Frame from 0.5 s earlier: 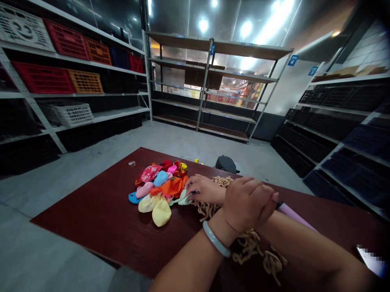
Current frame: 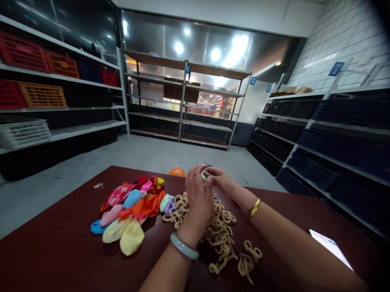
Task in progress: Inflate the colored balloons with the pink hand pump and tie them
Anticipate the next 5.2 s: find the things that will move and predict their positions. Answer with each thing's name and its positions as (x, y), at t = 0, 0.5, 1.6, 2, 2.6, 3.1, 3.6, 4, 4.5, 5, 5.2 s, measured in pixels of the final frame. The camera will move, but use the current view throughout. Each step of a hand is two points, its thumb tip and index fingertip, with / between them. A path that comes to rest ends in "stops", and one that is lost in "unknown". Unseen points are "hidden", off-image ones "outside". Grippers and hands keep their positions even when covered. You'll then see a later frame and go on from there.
pale green balloon: (204, 176) (230, 186) (237, 196) (196, 178) (190, 182) (198, 184) (204, 181) (205, 177) (207, 180) (204, 183) (191, 179)
pink hand pump with black nozzle: (263, 217) (263, 217) (263, 217) (257, 212) (240, 207) (240, 207) (241, 205) (242, 207) (241, 207) (237, 208) (227, 203)
left hand: (209, 178)/(206, 168) (232, 195)/(230, 185) (242, 198)/(243, 202) (204, 178)/(207, 175) (200, 177)/(202, 176) (212, 179)/(213, 180) (218, 180)/(218, 179) (220, 181)/(217, 179) (221, 183)/(220, 180) (220, 182)/(219, 183) (206, 175)/(207, 178)
right hand: (207, 173)/(207, 176) (239, 175)/(234, 177) (256, 186)/(256, 185) (254, 217)/(254, 207) (237, 213)/(235, 199) (237, 214)/(235, 201) (236, 211)/(234, 197) (236, 213)/(233, 199) (235, 214)/(233, 202) (233, 218)/(231, 200) (232, 217)/(228, 195)

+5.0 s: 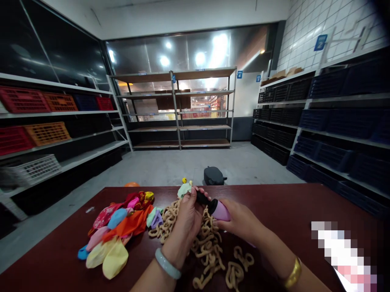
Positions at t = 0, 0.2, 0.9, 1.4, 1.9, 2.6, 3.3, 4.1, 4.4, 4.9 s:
pale green balloon: (184, 191) (171, 189) (157, 181) (157, 180) (134, 182) (143, 181) (163, 185) (133, 179) (162, 183) (142, 178)
pink hand pump with black nozzle: (222, 212) (211, 207) (218, 207) (212, 208) (219, 205) (214, 208) (217, 210) (221, 208) (220, 210) (216, 209)
left hand: (196, 187)/(197, 188) (182, 182)/(184, 186) (178, 182)/(181, 186) (177, 181)/(178, 186) (160, 178)/(162, 183) (170, 180)/(171, 185) (188, 187)/(189, 192) (161, 177)/(163, 182) (188, 187)/(188, 191) (173, 179)/(173, 185)
right hand: (217, 224)/(215, 204) (218, 222)/(212, 199) (221, 219)/(218, 200) (213, 223)/(213, 202) (222, 215)/(222, 201) (214, 220)/(217, 207) (216, 220)/(219, 207) (222, 221)/(222, 206) (220, 221)/(222, 208) (218, 223)/(218, 208)

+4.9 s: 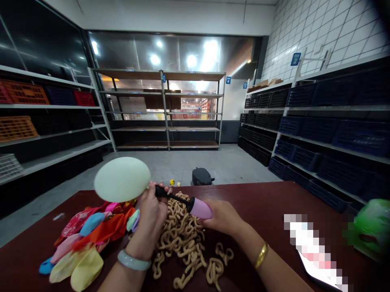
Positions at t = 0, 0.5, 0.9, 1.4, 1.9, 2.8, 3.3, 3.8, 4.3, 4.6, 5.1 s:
pale green balloon: (122, 179) (122, 180) (143, 183) (96, 185) (137, 180) (98, 179) (139, 180) (99, 182) (121, 182) (133, 186) (87, 181)
left hand: (156, 180)/(156, 186) (158, 181)/(157, 187) (177, 189)/(178, 193) (136, 178)/(139, 182) (170, 187)/(169, 191) (139, 177)/(141, 182) (175, 189)/(176, 193) (145, 179)/(146, 184) (162, 185)/(164, 191) (174, 190)/(177, 193) (138, 179)/(141, 184)

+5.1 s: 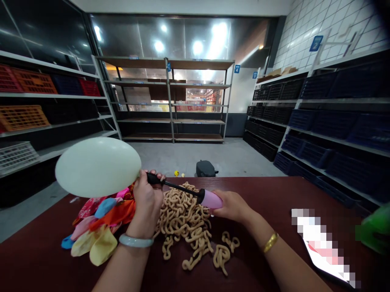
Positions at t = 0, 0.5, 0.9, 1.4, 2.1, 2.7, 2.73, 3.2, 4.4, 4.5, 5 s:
pale green balloon: (98, 167) (142, 167) (143, 165) (92, 170) (144, 168) (96, 162) (97, 162) (145, 164) (143, 167) (145, 166) (91, 173)
left hand: (147, 167)/(149, 172) (178, 177)/(179, 181) (178, 176)/(179, 181) (139, 167)/(143, 172) (182, 179)/(184, 185) (146, 166)/(148, 171) (148, 167)/(150, 172) (183, 179)/(184, 181) (182, 179)/(182, 183) (185, 180)/(185, 185) (149, 168)/(152, 173)

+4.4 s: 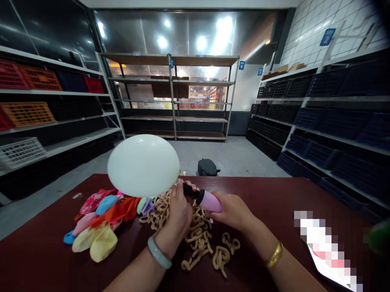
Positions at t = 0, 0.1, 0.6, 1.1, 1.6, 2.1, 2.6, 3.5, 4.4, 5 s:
pale green balloon: (143, 165) (145, 164) (90, 171) (136, 169) (131, 161) (118, 155) (133, 161) (137, 164) (98, 163) (140, 158)
pink hand pump with black nozzle: (210, 201) (210, 202) (213, 199) (215, 200) (209, 200) (218, 197) (210, 200) (216, 199) (213, 202) (212, 203)
left hand: (182, 178)/(183, 183) (185, 180)/(186, 184) (150, 167)/(153, 172) (175, 175)/(176, 180) (173, 172)/(175, 178) (168, 169)/(169, 175) (188, 177)/(189, 182) (182, 176)/(183, 180) (151, 167)/(153, 172) (186, 180)/(188, 184)
right hand: (210, 213)/(211, 200) (209, 215)/(210, 200) (214, 213)/(212, 198) (216, 211)/(218, 197) (208, 212)/(210, 196) (218, 209)/(224, 198) (208, 209)/(215, 198) (214, 209)/(219, 198) (211, 212)/(215, 203) (207, 214)/(212, 204)

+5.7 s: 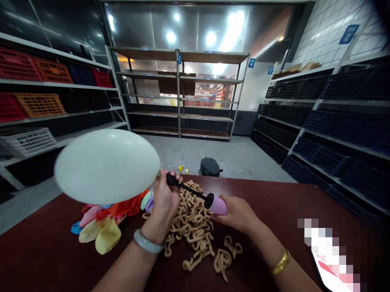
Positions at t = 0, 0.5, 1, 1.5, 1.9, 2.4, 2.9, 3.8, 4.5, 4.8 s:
pale green balloon: (107, 166) (139, 172) (106, 166) (129, 161) (146, 160) (122, 166) (180, 144) (249, 145) (233, 137) hidden
pink hand pump with black nozzle: (217, 204) (214, 207) (211, 206) (217, 205) (215, 204) (223, 198) (252, 203) (264, 217) stops
left hand: (165, 168)/(167, 174) (190, 182)/(192, 185) (164, 168)/(165, 174) (180, 175)/(181, 179) (190, 181)/(191, 182) (170, 170)/(173, 175) (183, 180)/(180, 187) (224, 205)/(221, 212) (213, 194)/(208, 203) unknown
right hand: (213, 216)/(218, 206) (210, 217)/(215, 208) (209, 219)/(213, 208) (213, 217)/(219, 207) (211, 216)/(217, 204) (220, 209)/(224, 199) (245, 210)/(254, 203) (223, 198)/(221, 199) (214, 191)/(210, 191) unknown

